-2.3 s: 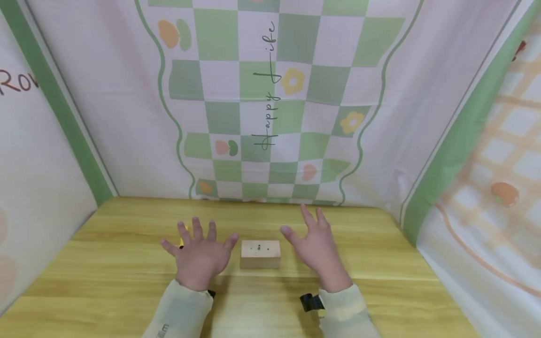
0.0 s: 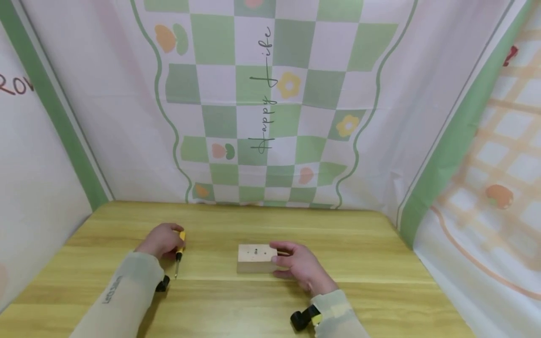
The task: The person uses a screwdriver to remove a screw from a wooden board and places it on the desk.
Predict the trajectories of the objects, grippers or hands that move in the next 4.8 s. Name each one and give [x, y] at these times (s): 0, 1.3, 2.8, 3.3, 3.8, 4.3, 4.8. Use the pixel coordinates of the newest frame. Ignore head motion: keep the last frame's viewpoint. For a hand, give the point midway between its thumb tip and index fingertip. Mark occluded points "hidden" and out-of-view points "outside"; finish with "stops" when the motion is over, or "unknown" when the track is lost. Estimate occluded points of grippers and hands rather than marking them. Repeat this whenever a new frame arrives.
yellow-handled screwdriver: [179, 253] [194, 249] [230, 232] [235, 235] [237, 236] [245, 236] [249, 238]
left hand: [193, 239] [201, 232] [234, 219] [241, 221] [246, 223] [260, 224] [267, 227]
right hand: [282, 251] [279, 255] [274, 258] stops

